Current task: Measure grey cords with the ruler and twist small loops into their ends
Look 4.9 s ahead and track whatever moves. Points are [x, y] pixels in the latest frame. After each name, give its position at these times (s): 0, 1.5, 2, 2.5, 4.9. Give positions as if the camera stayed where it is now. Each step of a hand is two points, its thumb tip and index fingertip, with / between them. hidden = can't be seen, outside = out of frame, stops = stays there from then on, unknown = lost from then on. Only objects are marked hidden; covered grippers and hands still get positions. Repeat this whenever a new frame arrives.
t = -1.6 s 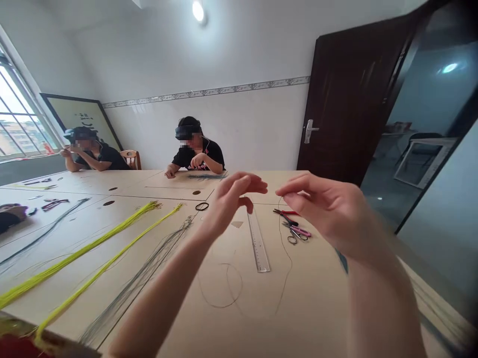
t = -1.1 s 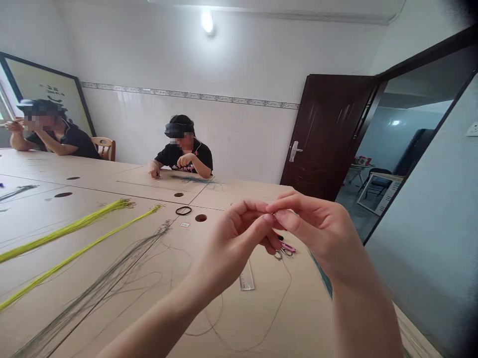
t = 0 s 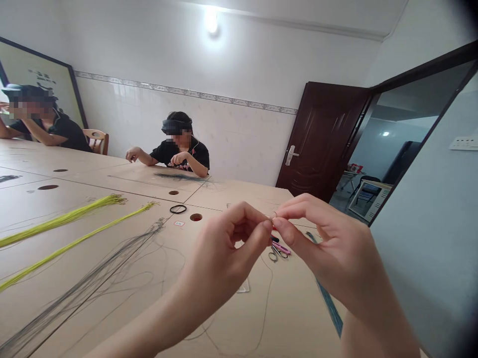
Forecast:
clear plastic ruler: [244, 285] hidden hidden [243, 276] [243, 338]
thin grey cord with hook: [270, 283] [260, 291] [258, 297] [258, 292] [113, 297]
left hand: [270, 224]/[269, 239] [255, 214]/[255, 234] [253, 211]/[255, 230] [256, 215]/[260, 235] [124, 144]/[90, 159]

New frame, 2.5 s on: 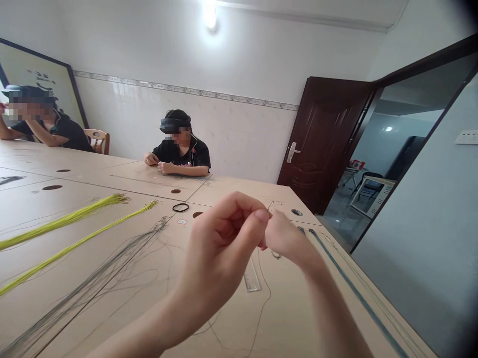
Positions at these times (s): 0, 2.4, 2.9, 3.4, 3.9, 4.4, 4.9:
clear plastic ruler: [251, 272] [249, 333] [282, 324] hidden hidden hidden hidden
thin grey cord with hook: [267, 288] [123, 294] hidden hidden [255, 219] [285, 230] [285, 232]
left hand: [261, 212]/[267, 232] [128, 141]/[95, 156] [158, 158]/[127, 180] [206, 188]/[197, 216] [251, 213]/[257, 244] [280, 234]/[297, 249] [275, 236]/[290, 253]
right hand: [247, 218]/[251, 230] outside unknown

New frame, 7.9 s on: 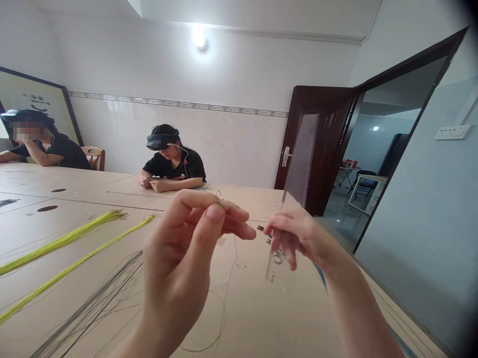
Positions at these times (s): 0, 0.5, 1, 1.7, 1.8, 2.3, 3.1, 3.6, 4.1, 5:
clear plastic ruler: [293, 197] [274, 241] [254, 289] stops
thin grey cord with hook: [230, 278] [228, 282] [268, 236] [275, 241] [278, 247] [276, 249] [286, 258] [288, 262] [288, 263] [289, 266]
left hand: [217, 205]/[230, 212] [213, 208]/[225, 221] [258, 235]/[263, 255] [264, 246]/[268, 262] [272, 246]/[270, 265] [266, 245]/[266, 264] [263, 256]/[277, 276] [265, 257]/[282, 276] [266, 259]/[279, 277] [263, 261]/[277, 279]

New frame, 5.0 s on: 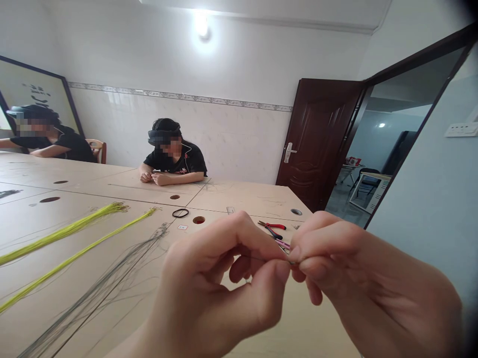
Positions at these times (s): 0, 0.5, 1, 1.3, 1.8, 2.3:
thin grey cord with hook: [291, 263] [292, 263] [292, 264] [293, 265] [298, 273] [297, 273]
left hand: [264, 257]/[278, 276] [264, 260]/[279, 280] [267, 261]/[283, 279] [264, 259]/[281, 277] [268, 268]/[281, 285] [269, 267]/[282, 288]
right hand: [295, 258]/[293, 273] [298, 265]/[296, 278] [300, 261]/[301, 281] [295, 258]/[297, 275] [306, 270]/[307, 286] [308, 273]/[315, 295]

